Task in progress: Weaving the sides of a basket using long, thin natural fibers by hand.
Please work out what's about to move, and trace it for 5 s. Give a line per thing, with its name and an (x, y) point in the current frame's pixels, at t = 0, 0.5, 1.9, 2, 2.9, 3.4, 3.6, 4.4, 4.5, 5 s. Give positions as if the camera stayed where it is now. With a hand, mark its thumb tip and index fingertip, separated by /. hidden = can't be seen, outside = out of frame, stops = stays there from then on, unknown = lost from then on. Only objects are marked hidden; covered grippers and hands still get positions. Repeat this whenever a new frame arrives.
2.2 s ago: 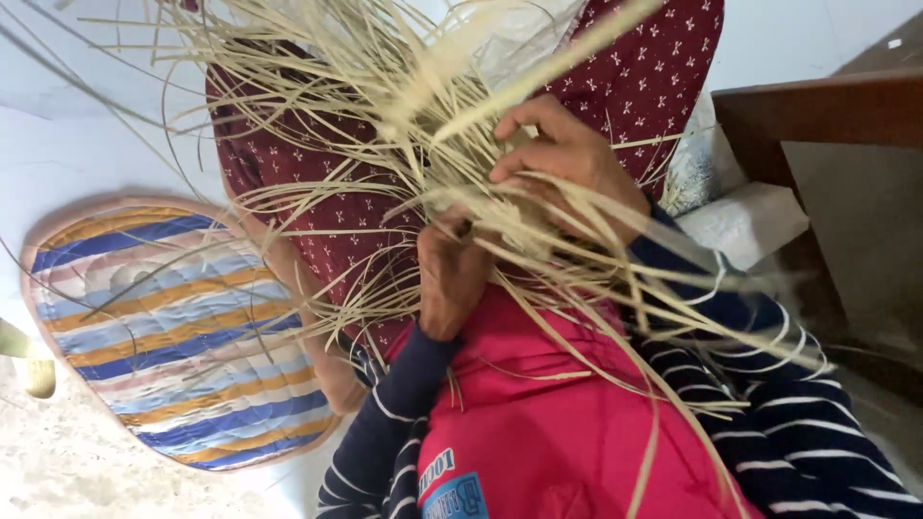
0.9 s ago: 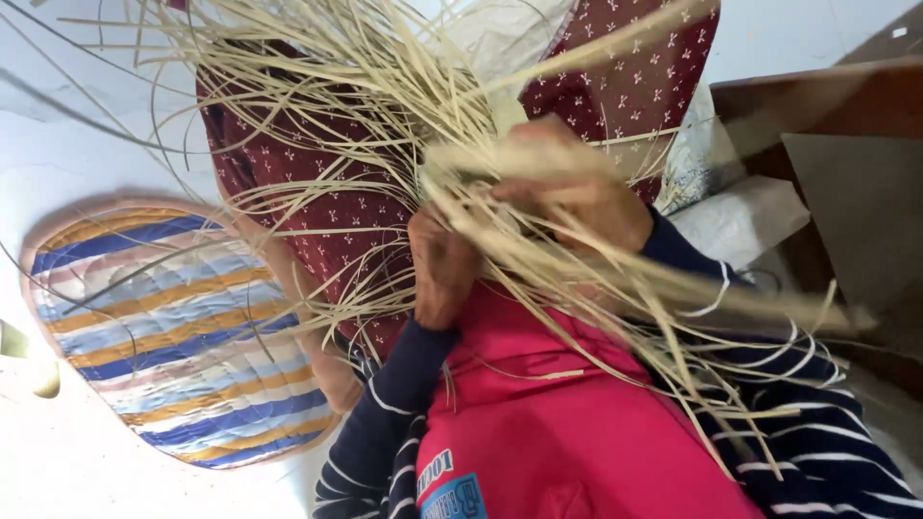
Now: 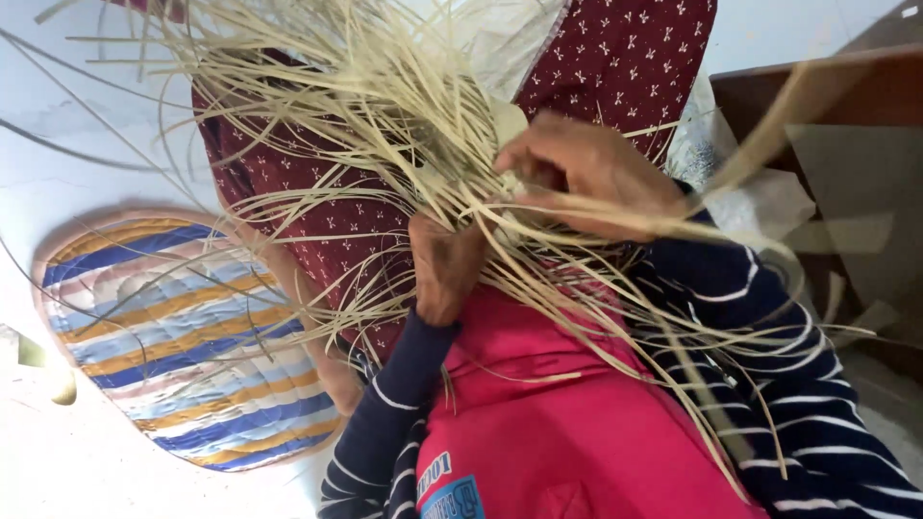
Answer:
left hand: (500, 207)/(487, 211) (480, 203)/(486, 184) (505, 179)/(468, 182) (513, 183)/(490, 171) (504, 179)/(497, 179) (472, 178)/(461, 121) (297, 63)/(305, 70) (489, 177)/(500, 161) (487, 173)/(497, 157) (484, 209)/(470, 211)
right hand: (516, 196)/(517, 183) (515, 219)/(511, 209) (526, 189)/(499, 171) (525, 190)/(497, 171) (535, 197)/(543, 128) (514, 233)/(492, 237) (523, 234)/(469, 249) (504, 232)/(497, 243) (506, 233)/(494, 244) (518, 236)/(474, 243)

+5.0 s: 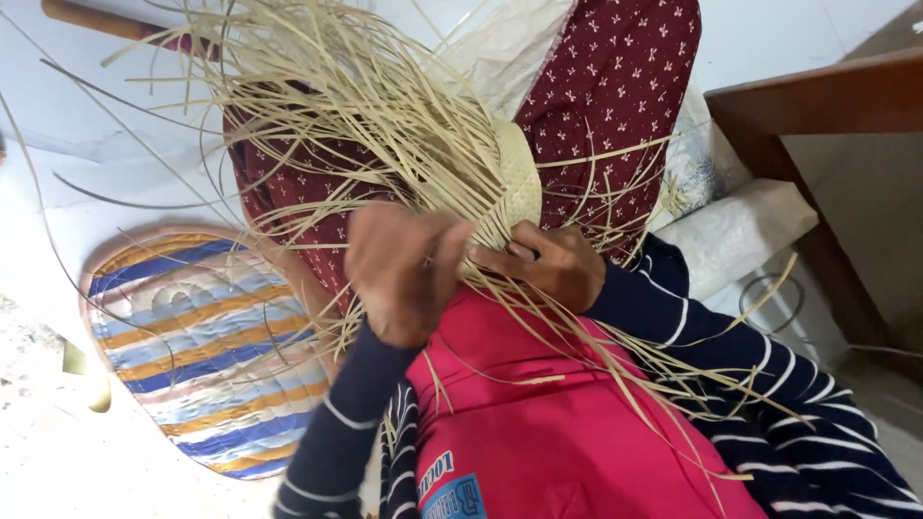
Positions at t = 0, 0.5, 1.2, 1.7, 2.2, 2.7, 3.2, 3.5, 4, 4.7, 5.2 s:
left hand: (477, 222)/(464, 224) (494, 196)/(463, 202) (498, 180)/(453, 190) (459, 241)/(437, 253) (445, 255)/(436, 259) (459, 246)/(451, 259) (466, 247)/(462, 261) (459, 248)/(466, 257) (461, 248)/(466, 250) (469, 255)/(466, 261) (468, 248)/(473, 251)
right hand: (512, 249)/(470, 255) (531, 219)/(499, 206) (449, 307)/(435, 300) (421, 341)/(420, 331) (425, 343)/(416, 339) (533, 243)/(480, 208) (516, 193)/(479, 211) (473, 233)/(471, 224) (467, 265)/(466, 251) (464, 247)/(469, 247) (469, 255)/(472, 253)

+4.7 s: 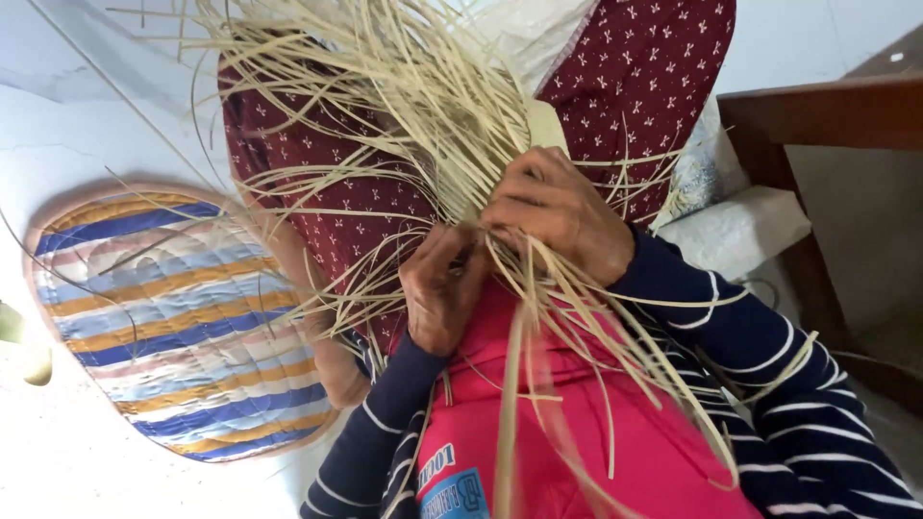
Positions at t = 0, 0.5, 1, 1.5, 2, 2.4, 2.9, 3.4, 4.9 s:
left hand: (484, 239)/(481, 245) (484, 231)/(488, 235) (491, 237)/(491, 234) (489, 228)/(492, 234) (497, 232)/(492, 238) (493, 225)/(493, 234) (494, 221)/(497, 220) (502, 223)/(506, 218) (511, 206)/(516, 206)
right hand: (485, 229)/(488, 230) (489, 238)/(492, 236) (499, 237)/(500, 229) (500, 245)/(494, 237) (504, 226)/(504, 227) (502, 233)/(501, 229) (506, 235)/(506, 218) (513, 221)/(512, 206) (519, 226)/(529, 206)

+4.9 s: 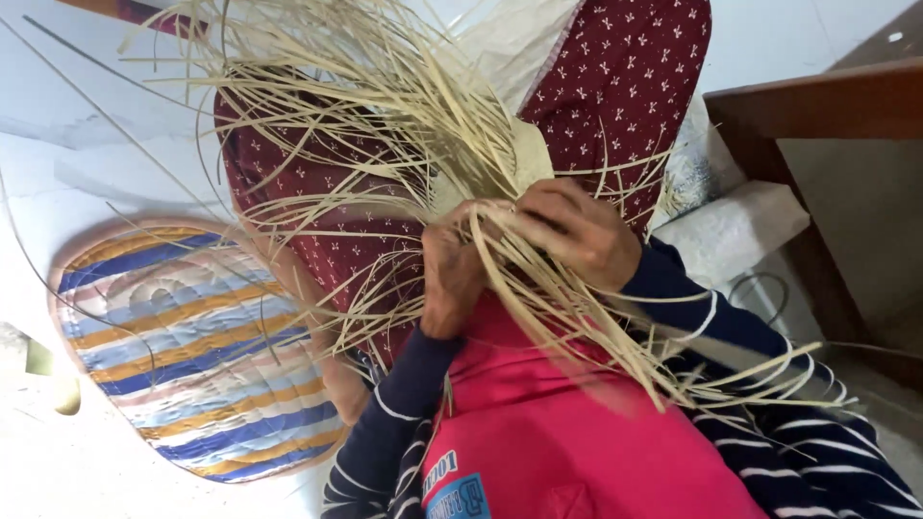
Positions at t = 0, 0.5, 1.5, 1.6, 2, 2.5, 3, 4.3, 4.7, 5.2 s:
left hand: (500, 218)/(505, 218) (504, 219)/(506, 215) (495, 207)/(494, 210) (495, 203)/(495, 213) (491, 202)/(496, 217) (508, 196)/(498, 208) (511, 197)/(509, 195) (533, 175)/(480, 168) (527, 182)/(503, 170) (528, 178)/(508, 169)
right hand: (508, 237)/(516, 218) (523, 220)/(518, 218) (512, 190)/(499, 180) (517, 202)/(519, 203) (506, 214)/(506, 203) (526, 182)/(519, 167) (547, 252)/(518, 222) (552, 182)/(522, 157) (540, 175)/(510, 141) (547, 162)/(552, 153)

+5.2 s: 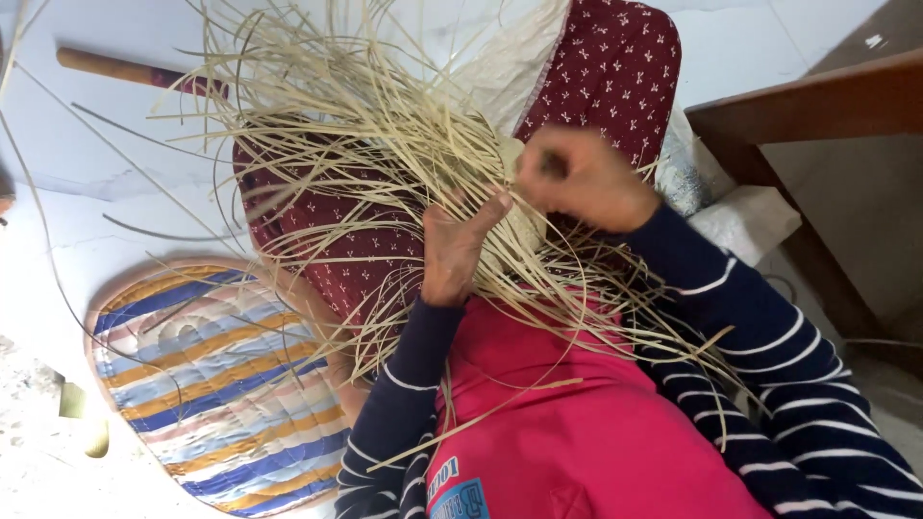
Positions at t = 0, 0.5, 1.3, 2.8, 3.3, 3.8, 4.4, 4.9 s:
left hand: (509, 202)/(492, 195) (515, 202)/(488, 188) (521, 201)/(507, 188) (467, 246)/(462, 253) (485, 256)/(477, 263) (461, 250)/(465, 263) (468, 254)/(474, 265) (474, 263)/(478, 273)
right hand: (527, 186)/(531, 177) (641, 180)/(614, 161) (535, 191)/(517, 182) (504, 252)/(531, 228) (498, 259)/(524, 232) (508, 271)/(539, 245) (486, 247)/(477, 244) (471, 263)/(472, 252)

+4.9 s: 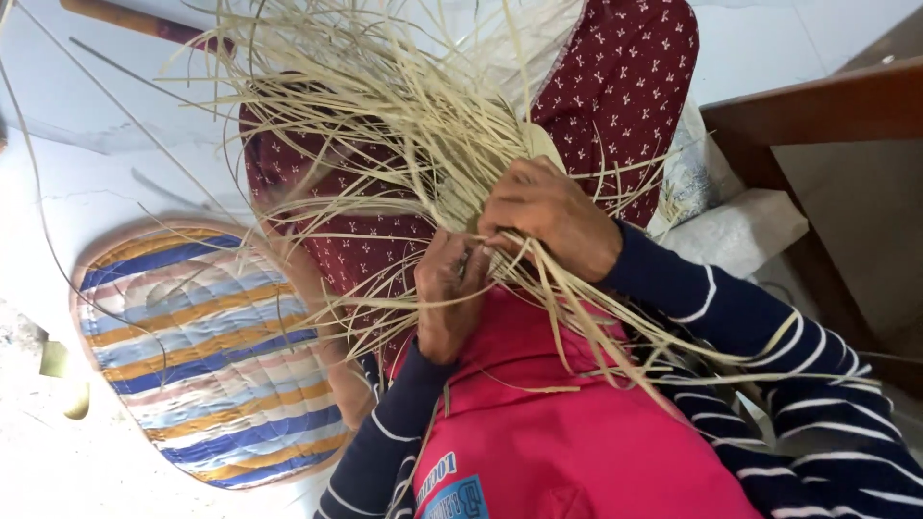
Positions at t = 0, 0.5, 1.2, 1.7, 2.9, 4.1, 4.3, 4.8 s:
left hand: (488, 243)/(491, 254) (483, 245)/(483, 251) (476, 241)/(483, 243) (494, 248)/(496, 250) (489, 248)/(492, 243) (496, 243)/(496, 233) stops
right hand: (485, 243)/(487, 232) (488, 243)/(487, 238) (494, 252)/(492, 245) (493, 240)/(483, 220) (496, 253)/(497, 252) (511, 245)/(500, 224) (500, 224)/(492, 222) (506, 236)/(496, 230)

